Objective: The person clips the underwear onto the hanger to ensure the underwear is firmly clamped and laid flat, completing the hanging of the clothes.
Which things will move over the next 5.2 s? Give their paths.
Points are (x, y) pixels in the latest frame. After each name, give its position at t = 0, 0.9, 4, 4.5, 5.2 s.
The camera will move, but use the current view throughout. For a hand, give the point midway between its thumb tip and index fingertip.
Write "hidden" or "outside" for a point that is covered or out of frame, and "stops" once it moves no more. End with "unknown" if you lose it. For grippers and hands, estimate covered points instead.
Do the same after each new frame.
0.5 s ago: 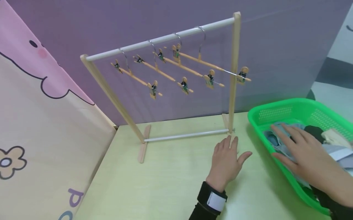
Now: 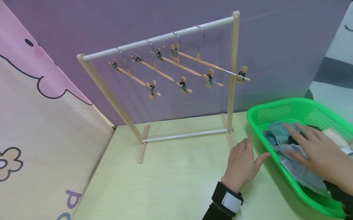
gray boxer briefs: (302, 172) (304, 171) (239, 142) (235, 151) (215, 166)
left hand: (259, 143) (274, 150) (240, 152) (222, 144) (209, 135)
right hand: (284, 137) (291, 155) (260, 120) (241, 134) (211, 143)

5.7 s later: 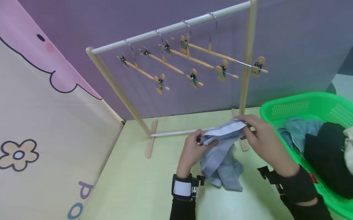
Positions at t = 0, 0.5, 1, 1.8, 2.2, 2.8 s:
gray boxer briefs: (222, 154) (222, 151) (215, 150) (200, 160) (215, 158) (216, 149)
left hand: (213, 142) (187, 140) (163, 138) (163, 136) (183, 151) (163, 141)
right hand: (239, 122) (257, 118) (265, 118) (231, 149) (250, 130) (271, 122)

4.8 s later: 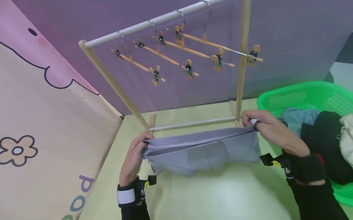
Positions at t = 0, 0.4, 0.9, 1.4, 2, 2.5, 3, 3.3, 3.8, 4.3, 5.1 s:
gray boxer briefs: (203, 152) (208, 152) (216, 156) (237, 154) (230, 154) (210, 158) (203, 168) (209, 173) (213, 190) (215, 180) (214, 174)
left hand: (152, 142) (160, 155) (168, 167) (226, 176) (197, 152) (160, 151) (154, 157) (158, 174) (141, 196) (167, 160) (185, 159)
right hand: (253, 125) (251, 117) (258, 113) (262, 113) (263, 111) (260, 136) (247, 150) (253, 151) (280, 168) (250, 143) (227, 144)

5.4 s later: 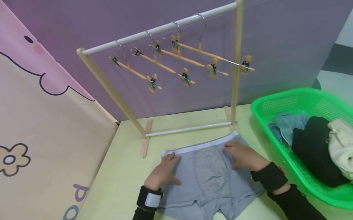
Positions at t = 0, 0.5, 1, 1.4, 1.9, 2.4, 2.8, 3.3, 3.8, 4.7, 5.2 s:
wooden clip hanger: (205, 53) (205, 53) (205, 53) (205, 53) (205, 53) (205, 53) (205, 53) (205, 54) (209, 53) (218, 73) (205, 103)
left hand: (181, 170) (179, 154) (123, 112) (126, 105) (128, 107) stops
right hand: (228, 161) (228, 161) (227, 161) (227, 161) (228, 161) (226, 128) (245, 77) (238, 61) (239, 64) (248, 83) (236, 108)

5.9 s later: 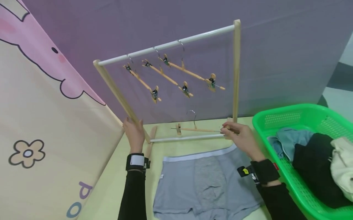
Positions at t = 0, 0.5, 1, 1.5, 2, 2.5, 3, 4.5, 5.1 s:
gray boxer briefs: (208, 186) (208, 186) (208, 186) (204, 190) (203, 192) (203, 191) stops
wooden clip hanger: (199, 130) (199, 137) (198, 143) (196, 149) (194, 153) (194, 153) (190, 153) stops
left hand: (136, 118) (197, 161) (215, 190) (208, 197) (227, 205) (234, 212) (223, 149) (224, 147) (223, 144)
right hand: (223, 128) (222, 130) (221, 133) (219, 139) (218, 146) (219, 146) (219, 147) (229, 154) (224, 156)

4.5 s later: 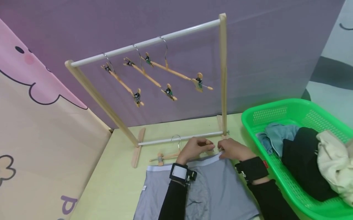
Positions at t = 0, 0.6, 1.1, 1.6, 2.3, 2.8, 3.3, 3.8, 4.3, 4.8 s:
left hand: (214, 147) (213, 143) (212, 139) (210, 137) (212, 139) (213, 142) (191, 140) (155, 153) (152, 166) (156, 168)
right hand: (220, 154) (215, 156) (213, 152) (213, 149) (214, 147) (214, 148) (215, 148) (213, 146) (214, 148) (206, 144)

